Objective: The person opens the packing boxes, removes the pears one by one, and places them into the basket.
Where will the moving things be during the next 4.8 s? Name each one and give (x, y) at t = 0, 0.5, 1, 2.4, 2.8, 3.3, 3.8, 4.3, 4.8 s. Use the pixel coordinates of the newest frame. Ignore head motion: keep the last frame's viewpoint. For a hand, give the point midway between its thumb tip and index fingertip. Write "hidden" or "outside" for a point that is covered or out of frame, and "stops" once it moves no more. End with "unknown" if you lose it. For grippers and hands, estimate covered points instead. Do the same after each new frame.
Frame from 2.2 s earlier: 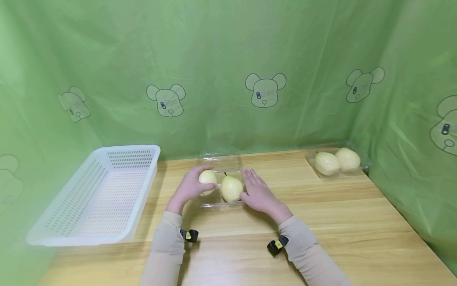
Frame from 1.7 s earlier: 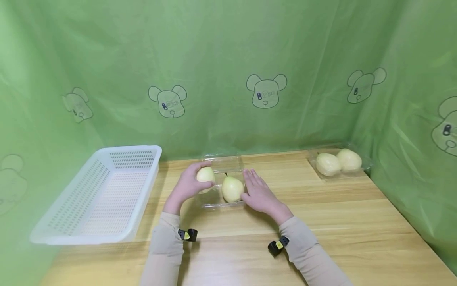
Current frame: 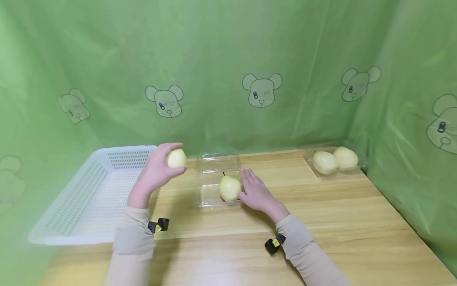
pale yellow pear: (176, 160) (165, 153) (152, 148) (130, 157) (124, 160) (118, 165) (114, 170) (113, 176) (113, 181)
left hand: (196, 156) (184, 150) (171, 143) (148, 152) (142, 154) (136, 158) (133, 163) (131, 169) (134, 174)

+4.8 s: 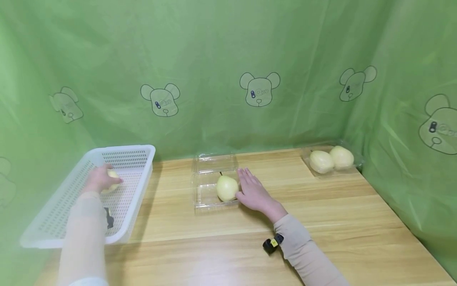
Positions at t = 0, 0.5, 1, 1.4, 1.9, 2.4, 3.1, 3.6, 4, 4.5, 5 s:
left hand: (130, 173) (130, 175) (130, 176) (129, 175) (127, 173) (126, 172) (124, 167) (119, 154) (114, 146) (116, 140) (130, 136)

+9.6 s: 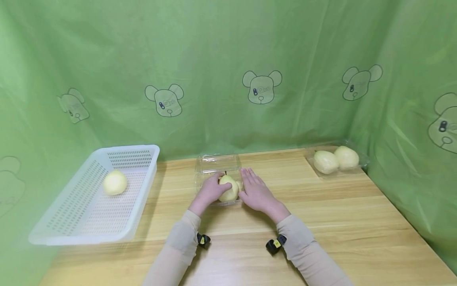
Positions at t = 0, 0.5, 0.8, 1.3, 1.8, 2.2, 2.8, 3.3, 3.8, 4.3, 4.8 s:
pale yellow pear with dark stem: (228, 188) (227, 187) (226, 187) (226, 187) (225, 187) (225, 187) (222, 183) (217, 177) (210, 173) (201, 169) (188, 165)
left hand: (239, 178) (241, 180) (241, 181) (239, 183) (240, 184) (240, 184) (237, 181) (232, 176) (225, 171) (216, 167) (204, 162)

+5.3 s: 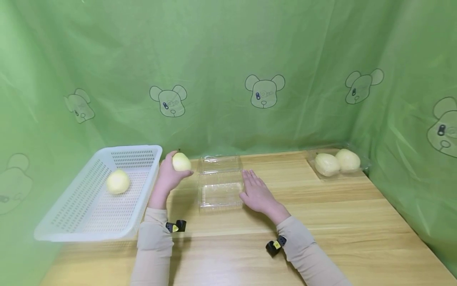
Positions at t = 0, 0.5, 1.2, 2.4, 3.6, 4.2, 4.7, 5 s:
pale yellow pear with dark stem: (181, 163) (173, 162) (167, 160) (153, 152) (139, 150) (137, 150) (137, 153) (138, 155)
left hand: (196, 161) (188, 159) (181, 157) (167, 149) (155, 148) (152, 149) (151, 151) (152, 154)

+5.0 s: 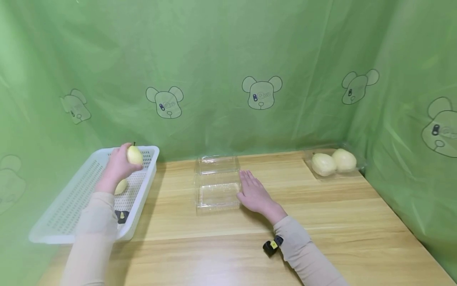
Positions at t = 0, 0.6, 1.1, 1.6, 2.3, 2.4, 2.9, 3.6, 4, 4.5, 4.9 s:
pale yellow pear with dark stem: (134, 156) (134, 162) (134, 166) (137, 171) (139, 173) (139, 173) (139, 173) (138, 173) (138, 174) stops
left hand: (149, 155) (149, 160) (150, 165) (153, 169) (155, 171) (155, 171) (155, 171) (154, 171) (151, 172) (149, 170) (147, 169)

